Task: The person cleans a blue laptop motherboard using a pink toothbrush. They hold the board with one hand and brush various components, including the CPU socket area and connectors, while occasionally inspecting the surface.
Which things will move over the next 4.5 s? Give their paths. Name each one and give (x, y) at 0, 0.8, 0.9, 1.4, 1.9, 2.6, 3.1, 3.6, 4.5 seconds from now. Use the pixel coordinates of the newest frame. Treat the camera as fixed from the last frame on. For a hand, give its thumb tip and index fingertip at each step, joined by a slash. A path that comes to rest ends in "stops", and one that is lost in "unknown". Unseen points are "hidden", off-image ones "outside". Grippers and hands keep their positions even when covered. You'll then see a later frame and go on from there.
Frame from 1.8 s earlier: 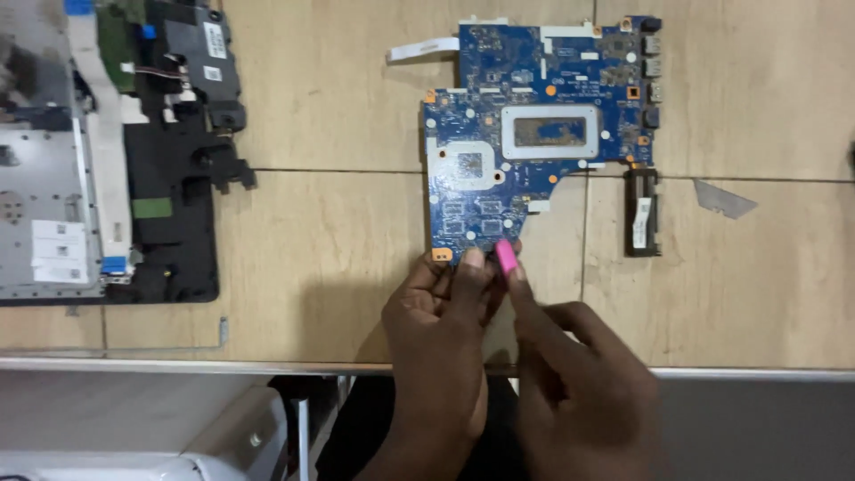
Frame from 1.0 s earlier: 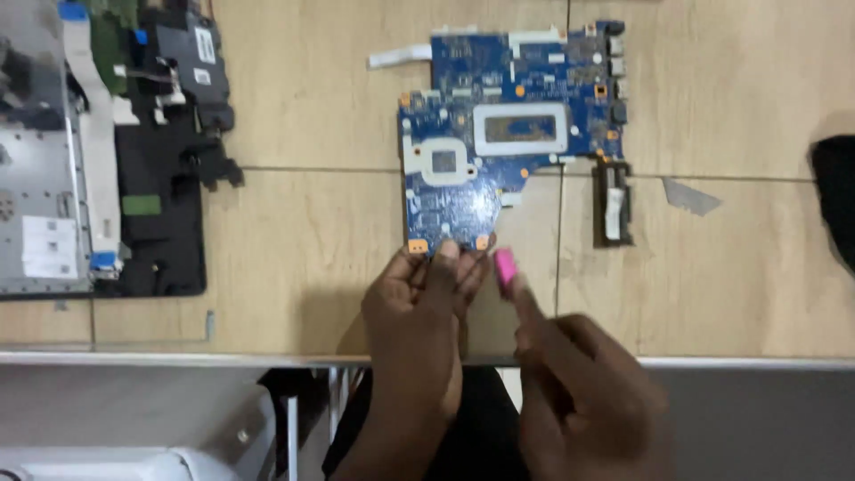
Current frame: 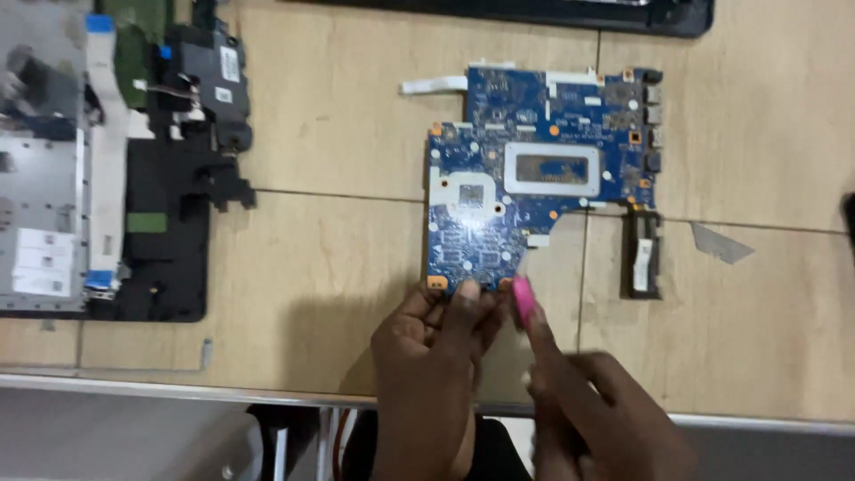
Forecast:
pink toothbrush: (544, 350) (585, 340) (593, 337) (724, 321) stops
trapezoid utility knife blade: (721, 244) (721, 244) (721, 244) (721, 244) (721, 247) (526, 317) (538, 289) (541, 297) (539, 297)
left hand: (476, 279)/(478, 289) (494, 289)/(490, 285) (494, 288)/(489, 296) (499, 284)/(452, 253) (506, 295)/(441, 258) (494, 281)/(470, 255) (493, 279)/(472, 260) (504, 283)/(472, 260) (501, 283)/(471, 257)
right hand: (541, 395)/(521, 306) (569, 336)/(578, 318) (572, 332)/(579, 324) (684, 316)/(691, 319) (724, 260)/(744, 253) (522, 316)/(526, 313) (544, 292)/(536, 287) (535, 288)/(538, 280) (532, 289)/(536, 283)

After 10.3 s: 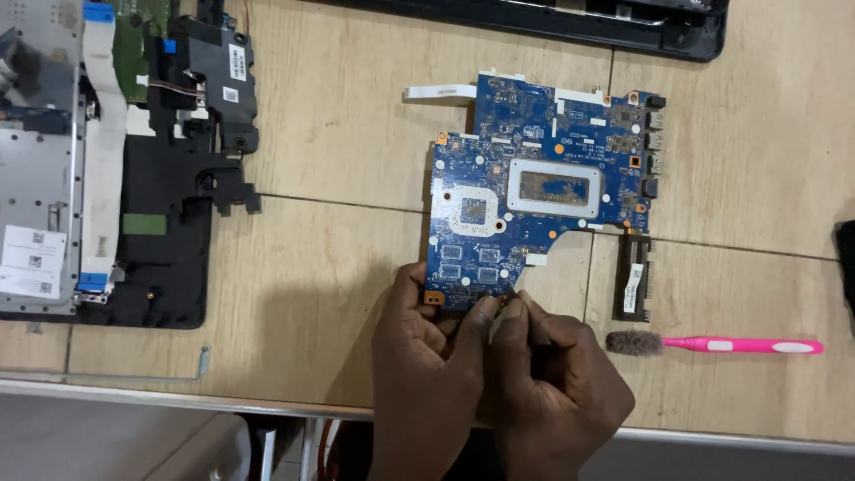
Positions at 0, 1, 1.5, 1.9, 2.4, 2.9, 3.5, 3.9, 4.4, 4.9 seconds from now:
pink toothbrush: (713, 345) (713, 345) (678, 389) (540, 352) (529, 355) (571, 371) (565, 384) (547, 375) (530, 354) (535, 364)
trapezoid utility knife blade: (528, 317) (755, 262) (736, 256) stops
left hand: (495, 298)/(471, 274) (502, 292)/(470, 283) (506, 285)/(469, 278) (504, 290)/(469, 277) (490, 301)/(476, 273) (501, 302)/(473, 266) (500, 299)/(431, 265) (499, 302)/(451, 257) (504, 309)/(496, 269) (500, 302)/(494, 273)
right hand: (521, 304)/(522, 307) (726, 288)/(732, 267) (659, 377)/(669, 355) (533, 363)/(535, 306) (518, 368)/(514, 316) (554, 366)/(553, 316) (552, 385)/(560, 332) (535, 374)/(547, 328) (515, 363)/(526, 316) (523, 367)/(522, 323)

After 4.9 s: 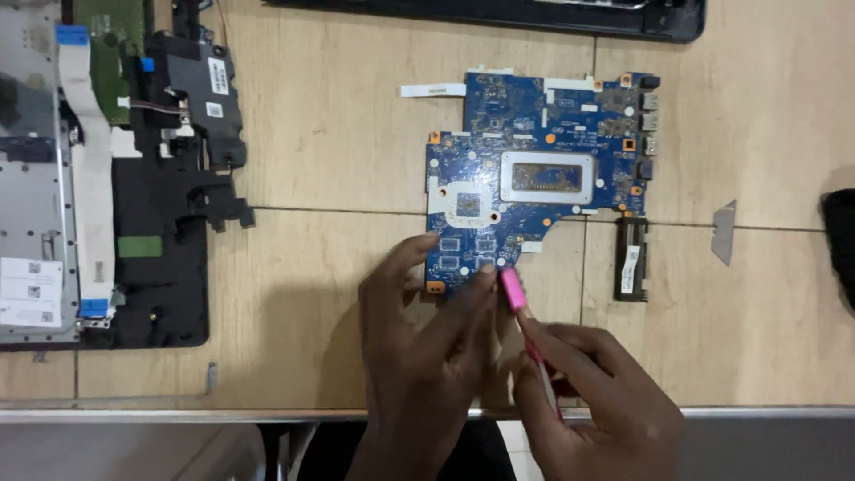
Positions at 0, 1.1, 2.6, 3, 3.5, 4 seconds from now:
pink toothbrush: (537, 355) (552, 366) (577, 352) (606, 323) (611, 301) (609, 297)
left hand: (499, 295)/(491, 268) (516, 289)/(449, 237) (501, 290)/(477, 254) (510, 294)/(474, 244) (504, 294)/(476, 249) (500, 298)/(439, 257)
right hand: (526, 357)/(522, 315) (545, 337)/(530, 291) (562, 357)/(579, 302) (558, 297)/(556, 278) (551, 285)/(549, 275) (550, 296)/(534, 282)

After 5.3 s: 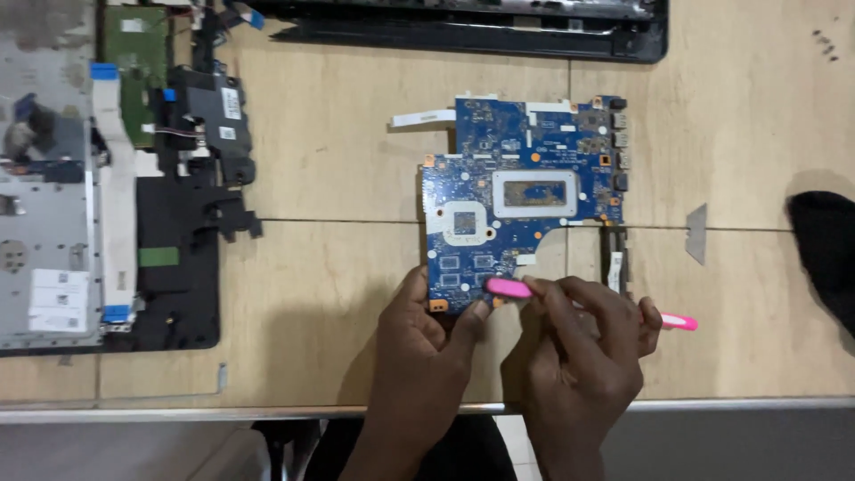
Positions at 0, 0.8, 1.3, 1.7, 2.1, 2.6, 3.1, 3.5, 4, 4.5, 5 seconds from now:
pink toothbrush: (590, 305) (593, 296) (628, 325) (553, 354) (532, 347) (532, 346) (538, 355) (539, 357) (551, 367) (529, 352) (549, 297)
left hand: (484, 297)/(476, 273) (489, 304)/(476, 267) (490, 301)/(472, 262) (485, 301)/(458, 264) (485, 302)/(472, 265) (485, 302)/(470, 260) (484, 302)/(473, 262) (486, 301)/(475, 271) (486, 304)/(461, 265) (470, 297)/(469, 272) (451, 298)/(473, 273)
right hand: (543, 290)/(530, 285) (534, 284)/(526, 278) (579, 297)/(577, 283) (534, 333)/(553, 311) (502, 327)/(514, 312) (502, 330)/(505, 316) (511, 334)/(522, 303) (523, 338)/(517, 318) (533, 349)/(530, 322) (508, 340)/(508, 308) (478, 296)/(475, 285)

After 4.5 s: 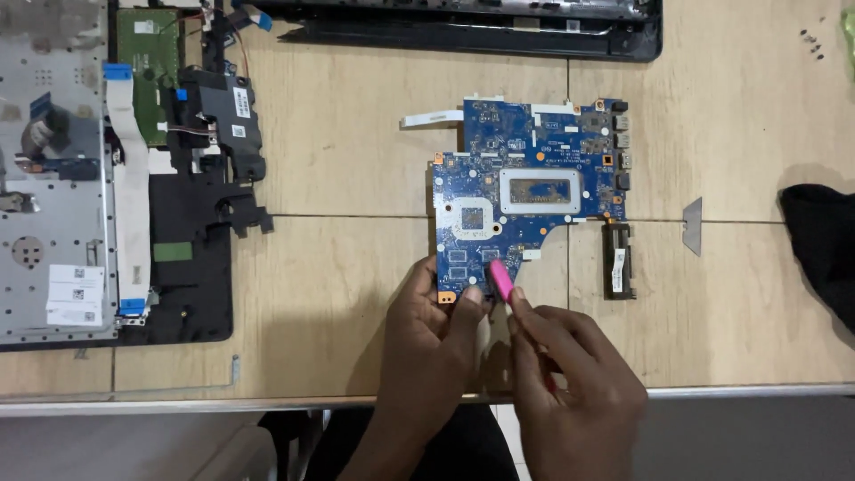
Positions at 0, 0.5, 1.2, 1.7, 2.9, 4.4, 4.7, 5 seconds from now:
pink toothbrush: (534, 338) (552, 284) (556, 285) (564, 281) (564, 270) (615, 285) (618, 304) (566, 333)
left hand: (476, 287)/(474, 264) (457, 288)/(478, 264) (459, 288)/(482, 264) (462, 293)/(483, 258) (463, 286)/(485, 260) (491, 268)/(473, 254) (503, 268)/(472, 243) (503, 270)/(477, 246)
right hand: (513, 327)/(513, 296) (483, 286)/(481, 274) (496, 278)/(484, 270) (517, 274)/(494, 270) (511, 273)/(501, 261) (563, 267)/(568, 249) (567, 270)/(573, 261) (548, 312)/(550, 291)

